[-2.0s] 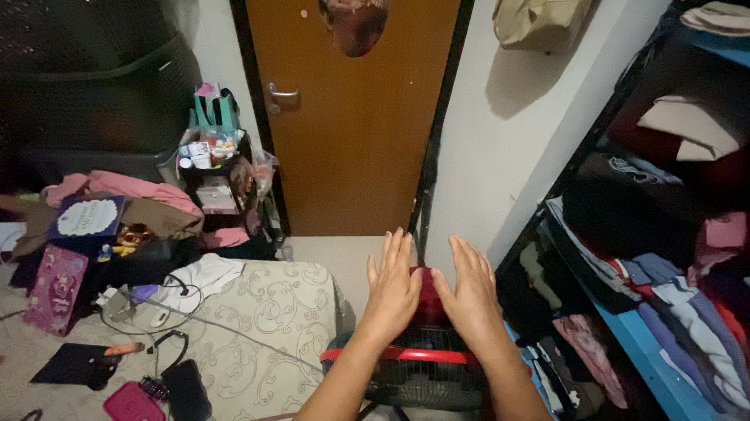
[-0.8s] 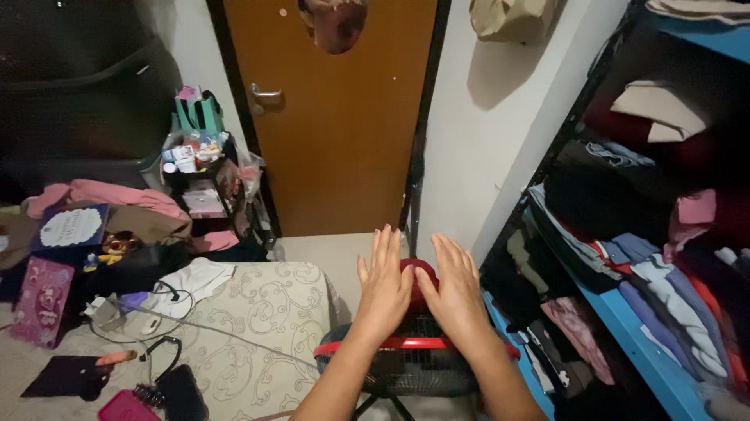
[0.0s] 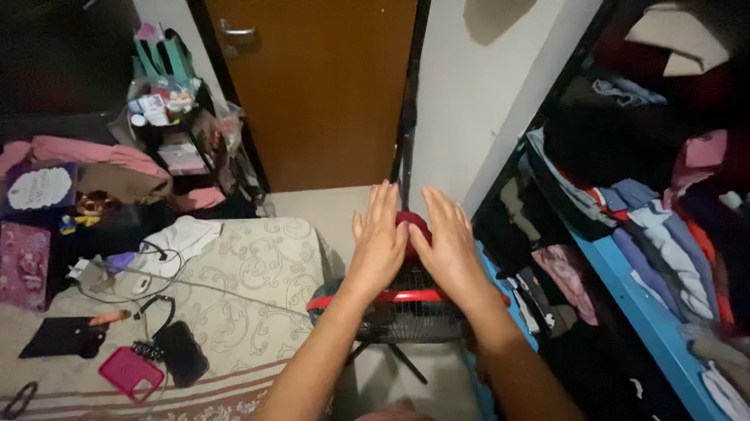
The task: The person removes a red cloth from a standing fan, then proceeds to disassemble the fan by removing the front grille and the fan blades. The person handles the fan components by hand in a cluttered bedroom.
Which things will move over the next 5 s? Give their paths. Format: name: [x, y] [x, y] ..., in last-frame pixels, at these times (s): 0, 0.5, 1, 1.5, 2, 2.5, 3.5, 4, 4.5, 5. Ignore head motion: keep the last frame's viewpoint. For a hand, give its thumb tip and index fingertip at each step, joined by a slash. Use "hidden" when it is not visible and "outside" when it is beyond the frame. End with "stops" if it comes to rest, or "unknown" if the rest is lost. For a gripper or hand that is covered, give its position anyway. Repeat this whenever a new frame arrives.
dark red cloth: [410, 227] [410, 227] [410, 227] [395, 252] [448, 209] [422, 213] [398, 266] [375, 254] stops
left hand: [403, 223]/[391, 187] [396, 242]/[387, 206] [388, 249]/[396, 225] [382, 269]/[380, 250] [383, 257]/[374, 234] [386, 228]/[389, 217] [303, 334]/[303, 328] [207, 367]/[195, 354] [115, 327]/[120, 307] [97, 299]/[99, 290]
right hand: [412, 226]/[430, 189] [422, 249]/[436, 212] [421, 252]/[427, 218] [414, 267]/[406, 248] [480, 191]/[476, 180] [452, 183]/[446, 174] [408, 258]/[399, 239] [137, 252]/[138, 243] [111, 270]/[117, 271] [81, 247]/[85, 247]

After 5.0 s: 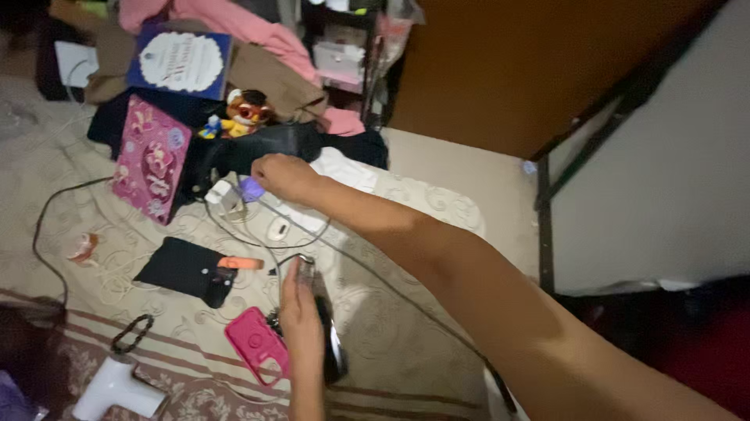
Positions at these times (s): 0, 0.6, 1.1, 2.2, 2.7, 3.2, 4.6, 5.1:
gray power cord with plug: [238, 187] [238, 185] [241, 191] [273, 165] [385, 122] [566, 180] hidden hidden
left hand: [301, 281]/[295, 261] [234, 223]/[219, 216] [254, 210]/[231, 203] [232, 225]/[213, 214] [419, 242]/[391, 216] [485, 386]/[488, 372] outside outside
right hand: [258, 180]/[260, 178] [243, 178]/[227, 174] [243, 184]/[236, 185] [267, 154]/[266, 151] [404, 145]/[399, 132] [723, 240]/[720, 184] outside unknown

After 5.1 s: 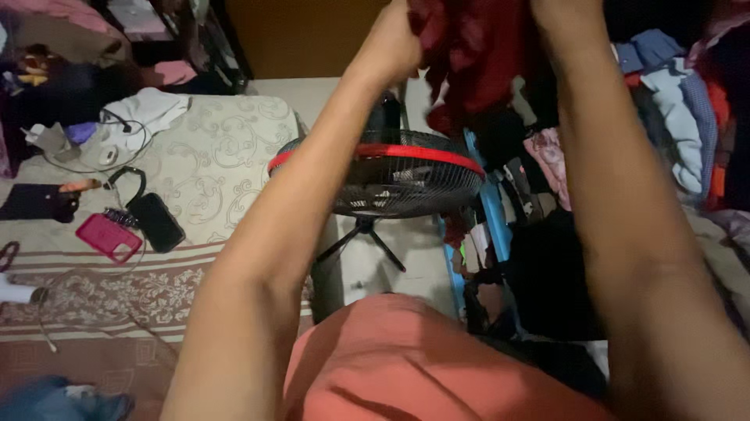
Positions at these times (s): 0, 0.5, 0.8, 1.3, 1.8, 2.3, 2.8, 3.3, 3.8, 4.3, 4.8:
dark red cloth: [475, 53] [406, 58] [373, 117] [389, 112] stops
black standing fan: [387, 143] [387, 143] [387, 143] [378, 146] [381, 139] [395, 144] [399, 122] [383, 129] [379, 140] [377, 138] [382, 132]
red plastic rim ring: [381, 151] [381, 151] [381, 151] [372, 152] [375, 145] [394, 148] [400, 116] [374, 129] [369, 142] [367, 142] [374, 138]
front wire grille with red center: [387, 189] [387, 189] [387, 189] [375, 188] [377, 185] [394, 181] [399, 157] [381, 167] [376, 179] stops
left hand: [435, 31]/outside [324, 7]/outside [319, 119]/[322, 112] [272, 183]/[274, 166] [272, 174]/[274, 158] [364, 145]/[362, 117] [377, 170]/[375, 134] [369, 177]/[368, 140] [363, 183]/[369, 139] [366, 180]/[369, 139] [365, 181]/[368, 132]

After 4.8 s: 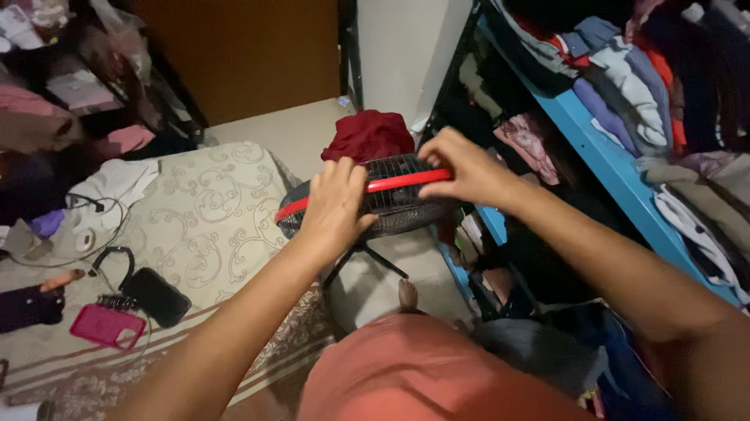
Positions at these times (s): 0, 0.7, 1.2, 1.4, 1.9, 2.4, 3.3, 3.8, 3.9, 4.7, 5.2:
black standing fan: [377, 173] [380, 178] [381, 174] [376, 174] [355, 191] [359, 203] [367, 179] [376, 182] [380, 185] [366, 189] [364, 188]
red plastic rim ring: [377, 185] [393, 182] [395, 172] [387, 170] [350, 197] [348, 211] [355, 188] [375, 197] [381, 202] [382, 266] [381, 249]
front wire grille with red center: [384, 215] [395, 202] [393, 197] [386, 198] [355, 222] [353, 232] [365, 216] [380, 224] [385, 228] [380, 282] [379, 258]
left hand: [370, 221]/[364, 175] [328, 226]/[295, 198] [302, 232]/[272, 218] [291, 249]/[313, 247] [290, 224]/[302, 208] [300, 217]/[316, 203] [358, 216]/[349, 182] [364, 219]/[359, 191] [365, 218]/[361, 191] [353, 235]/[335, 234] [339, 273]/[335, 268]
right hand: [428, 198]/[430, 160] [465, 195]/[479, 159] [457, 192]/[462, 150] [419, 201]/[417, 156] [394, 204]/[390, 166] [388, 213]/[392, 176] [396, 211]/[398, 178] [407, 223]/[408, 186] [407, 222]/[409, 187] [395, 195]/[406, 178] [398, 177]/[401, 162]

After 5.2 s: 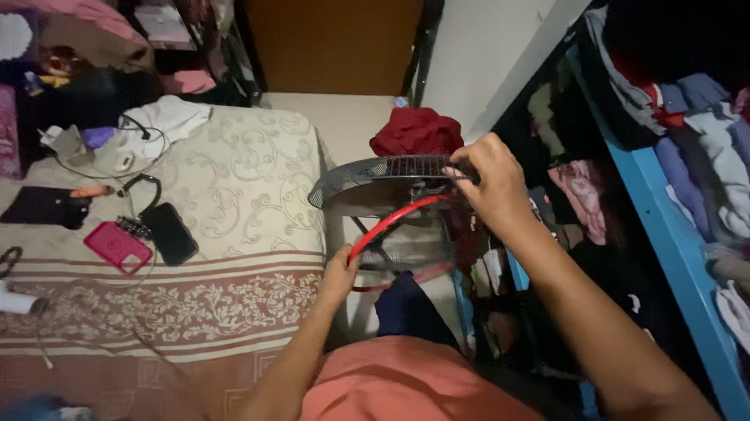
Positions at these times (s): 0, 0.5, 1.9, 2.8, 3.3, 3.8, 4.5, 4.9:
red plastic rim ring: [404, 243] [403, 216] [454, 244] hidden hidden hidden [468, 291] [397, 296]
front wire grille with red center: [398, 251] [398, 251] hidden hidden hidden hidden [426, 320] [375, 315]
left hand: [357, 256]/[354, 250] [348, 221]/[342, 220] [397, 228]/[397, 217] unknown
right hand: [448, 172]/[456, 157] [463, 175]/[474, 146] [508, 254]/[536, 228] [455, 144]/[469, 133] [444, 112]/[455, 104] [460, 153]/[470, 147] [495, 347]/[501, 344] [461, 366]/[465, 365]

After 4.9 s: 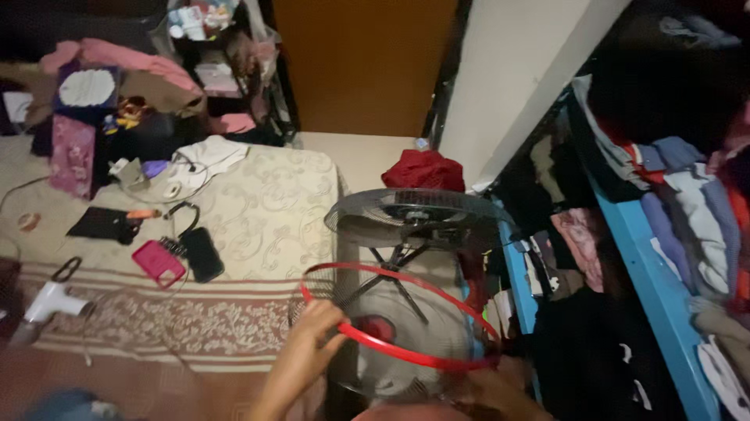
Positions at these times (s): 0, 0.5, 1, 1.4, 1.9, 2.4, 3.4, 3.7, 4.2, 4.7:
red plastic rim ring: [401, 316] [283, 317] [262, 335] [267, 329] stops
front wire grille with red center: [381, 331] [275, 305] stops
left hand: [345, 339]/[343, 326] [208, 365]/[203, 356] [187, 384]/[191, 370] [184, 380]/[187, 367] [333, 270]/[333, 249] [410, 240]/[423, 229] [410, 239]/[419, 230] [412, 239]/[421, 228] [408, 236]/[417, 229] [404, 240]/[416, 227]
right hand: [455, 385]/[460, 386] [331, 346]/[325, 349] [296, 371]/[293, 377] [346, 374]/[347, 373] [434, 263]/[422, 264] [428, 250]/[419, 254] [427, 246]/[426, 247] [427, 247]/[427, 248] [432, 245]/[426, 245] [432, 248]/[421, 249]

